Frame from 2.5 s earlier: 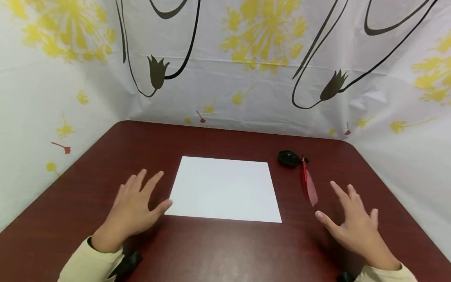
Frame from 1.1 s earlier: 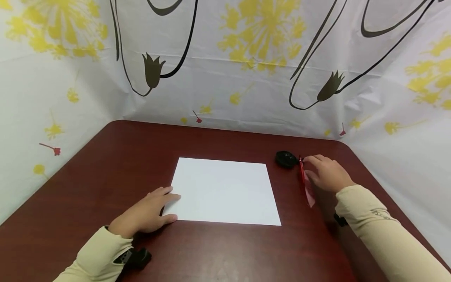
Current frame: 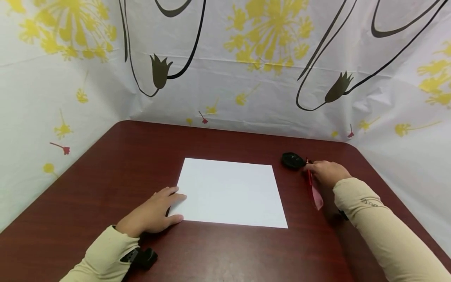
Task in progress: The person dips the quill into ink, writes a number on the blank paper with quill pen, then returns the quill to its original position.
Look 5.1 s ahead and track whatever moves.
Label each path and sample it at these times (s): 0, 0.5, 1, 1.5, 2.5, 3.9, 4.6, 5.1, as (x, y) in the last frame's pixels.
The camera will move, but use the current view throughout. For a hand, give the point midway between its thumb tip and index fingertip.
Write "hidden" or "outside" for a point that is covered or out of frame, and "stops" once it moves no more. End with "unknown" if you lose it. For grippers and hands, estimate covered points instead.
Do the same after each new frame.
red feather quill pen: (313, 183) (311, 182) (311, 174) (319, 159) (331, 149) (328, 146) (326, 140) (314, 143)
right hand: (313, 173) (313, 171) (313, 166) (312, 155) (312, 149) (311, 153) (306, 149) (292, 147)

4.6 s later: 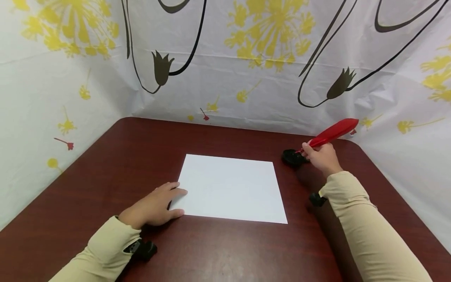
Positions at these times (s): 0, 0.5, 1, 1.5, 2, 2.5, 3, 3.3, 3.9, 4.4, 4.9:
red feather quill pen: (327, 136) (315, 139) (298, 140) (286, 142) (276, 145) (268, 146) (261, 147) (255, 147) (250, 147) stops
left hand: (189, 203) (188, 203) (189, 201) (197, 182) (202, 175) (205, 176) (206, 175) (206, 175) (207, 176) stops
right hand: (308, 146) (293, 144) (277, 146) (266, 148) (259, 151) (252, 152) (245, 153) (241, 153) (237, 153) stops

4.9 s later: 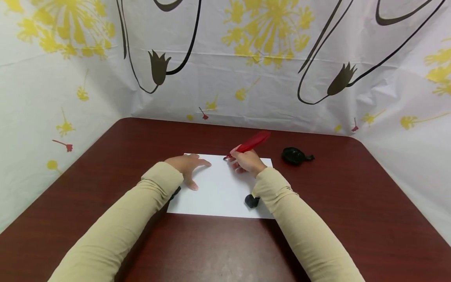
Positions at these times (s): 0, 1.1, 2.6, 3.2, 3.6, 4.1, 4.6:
red feather quill pen: (247, 146) (245, 149) (243, 155) (243, 156) (243, 158) (244, 160) (244, 164)
right hand: (235, 153) (233, 157) (231, 165) (230, 168) (230, 171) (230, 175) (230, 180)

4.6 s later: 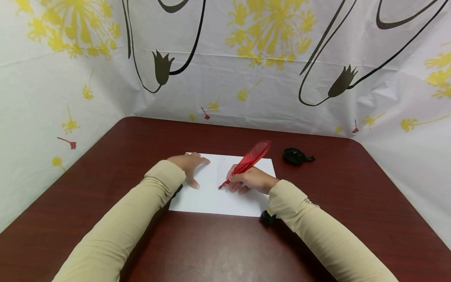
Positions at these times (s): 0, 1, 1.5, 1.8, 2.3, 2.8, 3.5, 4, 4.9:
red feather quill pen: (245, 164) (247, 170) (248, 173) (249, 174) (251, 176) (253, 176) (256, 175) (258, 173) (261, 171)
right hand: (232, 179) (235, 189) (236, 192) (237, 194) (240, 197) (243, 197) (247, 195) (249, 193) (251, 188)

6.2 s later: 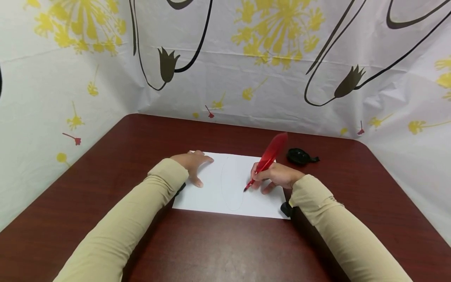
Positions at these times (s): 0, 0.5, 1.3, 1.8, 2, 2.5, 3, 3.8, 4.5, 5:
red feather quill pen: (265, 162) (266, 157) (264, 154) (262, 154) (261, 153) (259, 152) (257, 153) (253, 153) stops
right hand: (256, 178) (254, 172) (253, 167) (250, 166) (249, 165) (246, 165) (245, 165) (240, 165) (237, 167) (235, 167)

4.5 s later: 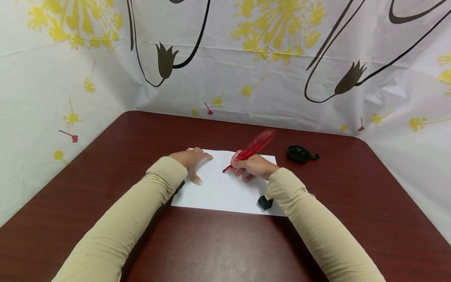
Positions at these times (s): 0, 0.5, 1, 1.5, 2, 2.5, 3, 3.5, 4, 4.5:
red feather quill pen: (249, 151) (249, 152) (249, 152) (251, 152) (256, 150) (266, 150) (278, 147) (292, 144) (308, 141) (319, 140)
right hand: (236, 165) (235, 165) (235, 165) (236, 165) (241, 163) (251, 161) (261, 158) (273, 152) (288, 145) (301, 143)

